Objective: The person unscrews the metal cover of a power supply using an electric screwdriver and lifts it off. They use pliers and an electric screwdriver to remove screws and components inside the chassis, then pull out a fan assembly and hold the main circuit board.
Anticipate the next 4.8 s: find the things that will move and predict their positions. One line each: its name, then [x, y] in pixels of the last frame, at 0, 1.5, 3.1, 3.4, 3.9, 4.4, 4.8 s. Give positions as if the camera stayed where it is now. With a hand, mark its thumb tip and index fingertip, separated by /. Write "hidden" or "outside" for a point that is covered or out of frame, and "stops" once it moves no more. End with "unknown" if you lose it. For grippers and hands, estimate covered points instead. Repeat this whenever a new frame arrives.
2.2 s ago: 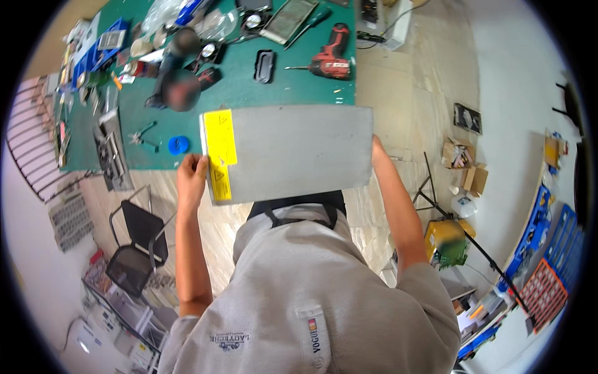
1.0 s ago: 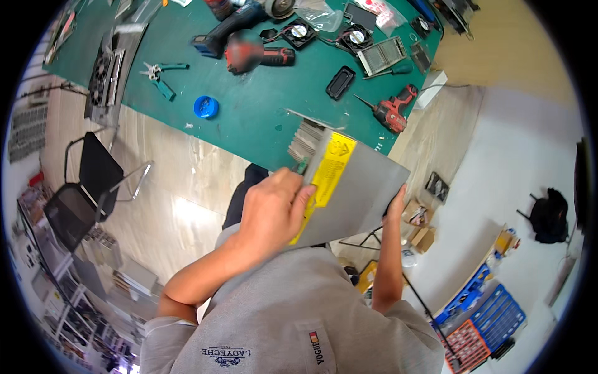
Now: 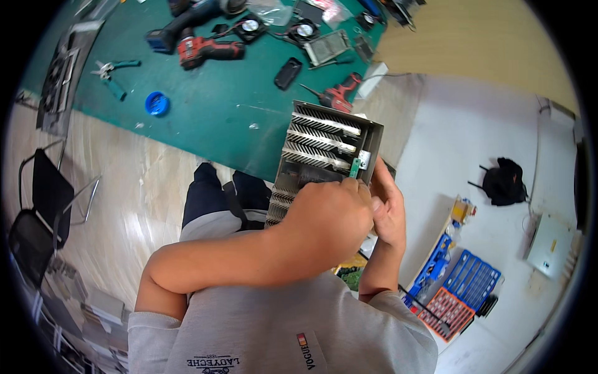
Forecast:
grey metal power supply: [325, 159] [359, 194] [356, 188] [357, 188] [360, 190] [362, 191] [311, 173]
left hand: [355, 216]/[349, 208] [318, 212]/[330, 190] [310, 212]/[322, 185] [313, 215]/[326, 188] [319, 216]/[327, 189] [323, 218]/[335, 193] [274, 209]/[283, 181]
right hand: [366, 199]/[369, 150] [384, 211]/[394, 166] [386, 217]/[399, 170] [384, 217]/[399, 169] [395, 213]/[399, 171] [413, 154]/[405, 150] [405, 152]/[387, 141]

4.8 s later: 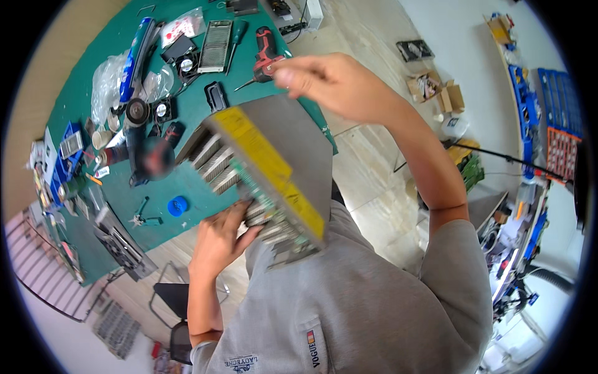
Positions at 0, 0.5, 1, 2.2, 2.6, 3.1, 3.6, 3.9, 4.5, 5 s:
grey metal power supply: [266, 173] [242, 189] [246, 188] [239, 193] [242, 193] [239, 189] [243, 185] [244, 185] [243, 189] [244, 195]
left hand: [257, 229]/[245, 205] [218, 268]/[212, 256] [216, 267]/[210, 258] [186, 253]/[194, 244] [185, 248]/[194, 237] [179, 238]/[189, 227] [180, 237]/[189, 228] [179, 237]/[189, 228] [183, 240]/[191, 231] [194, 238]/[200, 231]
right hand: [287, 79]/[285, 77] [317, 137]/[314, 131] [309, 116]/[303, 109] [293, 140]/[304, 135] [292, 143]/[304, 138] [294, 141]/[298, 140] [313, 154]/[308, 153] [312, 153]/[306, 152] [314, 155]/[312, 153] [324, 146]/[322, 146]

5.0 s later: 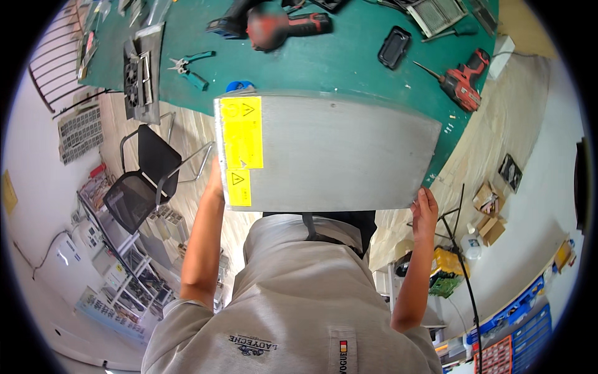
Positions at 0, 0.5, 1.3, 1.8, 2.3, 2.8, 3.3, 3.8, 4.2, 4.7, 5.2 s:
grey metal power supply: [322, 154] [349, 199] [462, 240] [449, 202] [456, 185] [452, 190] [443, 190] [446, 184] [459, 170] [460, 165] [456, 172]
left hand: [230, 144]/[242, 140] [288, 211]/[300, 206] [432, 305]/[457, 260] [421, 292]/[455, 261] [407, 283]/[456, 260] [407, 288]/[455, 260] [408, 294]/[455, 260] [408, 287]/[455, 260] [414, 276]/[451, 261] [413, 271]/[442, 264] [411, 274]/[455, 255]
right hand: [422, 191]/[417, 184] [370, 262]/[402, 209] [534, 252]/[517, 240] [526, 203]/[534, 193] [538, 189]/[543, 195] [548, 190]/[548, 195] [545, 200]/[549, 200] [546, 204]/[548, 207] [516, 223]/[533, 212] [512, 210]/[533, 208] [524, 198]/[543, 201]

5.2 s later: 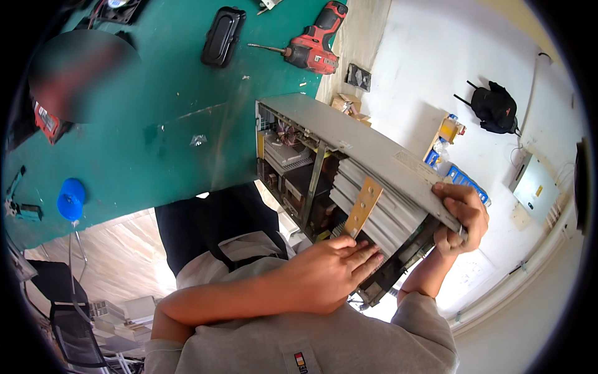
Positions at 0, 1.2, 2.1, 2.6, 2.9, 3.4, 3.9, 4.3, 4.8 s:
grey metal power supply: [350, 187] [356, 202] [358, 192] [348, 183] [348, 184] [348, 186] [346, 186] [350, 194] [360, 223]
left hand: [351, 284]/[377, 252] [308, 162]/[325, 141] [292, 166]/[320, 143] [298, 158]/[332, 146] [306, 159]/[337, 151] [311, 161]/[337, 152] [292, 161]/[315, 150] [281, 221]/[294, 197] [292, 237]/[293, 224]
right hand: [439, 226]/[451, 203] [461, 210]/[456, 192] [433, 268]/[443, 218] [429, 279]/[442, 227] [430, 281]/[442, 230] [431, 281]/[443, 229] [430, 275]/[442, 226] [421, 258]/[440, 214] [418, 218]/[442, 208]

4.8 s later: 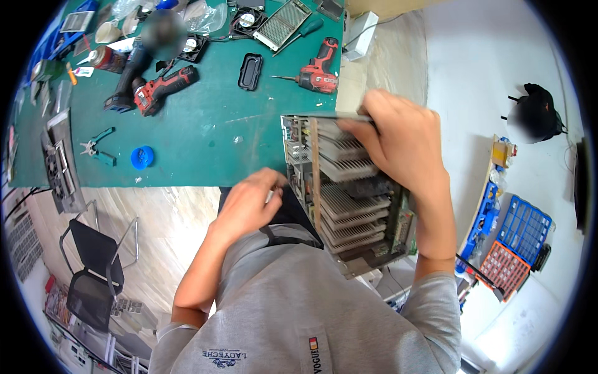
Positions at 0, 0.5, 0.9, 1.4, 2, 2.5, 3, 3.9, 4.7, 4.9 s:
grey metal power supply: [348, 192] [328, 176] [328, 176] [328, 176] [347, 174] [347, 173] [347, 179] [337, 188] stops
red electric screwdriver with long bit: [320, 73] [320, 73] [320, 73] [317, 75] [316, 42] [312, 44] [309, 40] [317, 32] [330, 29] [331, 29]
left hand: [277, 192]/[280, 182] [250, 228]/[244, 214] [233, 215]/[225, 201] [241, 152]/[238, 152] [294, 135]/[294, 118] [294, 133]/[293, 114] [292, 135]/[292, 118] [304, 114]/[297, 124] stops
right hand: [343, 124]/[375, 115] [446, 73]/[430, 69] [358, 65]/[349, 51] [317, 68]/[302, 66] [332, 54]/[325, 69] [331, 57]/[330, 69] [328, 57]/[335, 61] [331, 56]/[334, 66] [346, 65]/[342, 68] [347, 66]/[339, 69]

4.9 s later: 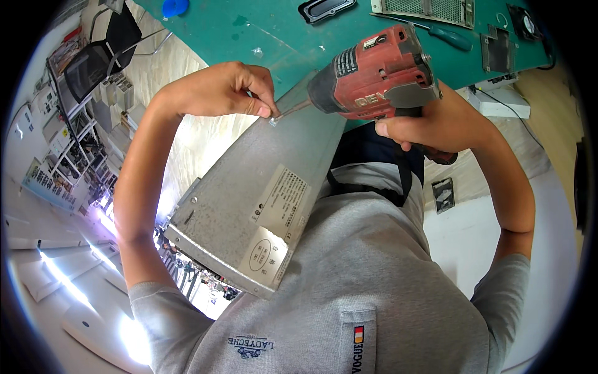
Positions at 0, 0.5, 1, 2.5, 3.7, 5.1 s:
grey metal power supply: [254, 192] [254, 192] [254, 192] [254, 192] [249, 180] [241, 65]
red electric screwdriver with long bit: [383, 82] [393, 83] [429, 89] [392, 64] [416, 61] [416, 61]
left hand: [273, 117]/[274, 115] [276, 122]/[271, 115] [286, 98]/[283, 82] [127, 167]/[124, 151] [180, 229]/[194, 184] [172, 33]/[196, 34]
right hand: [387, 128]/[386, 116] [393, 122]/[404, 130] [420, 116]/[417, 106] [422, 66]/[401, 40] [277, 196]/[304, 175] [290, 130]/[309, 133]

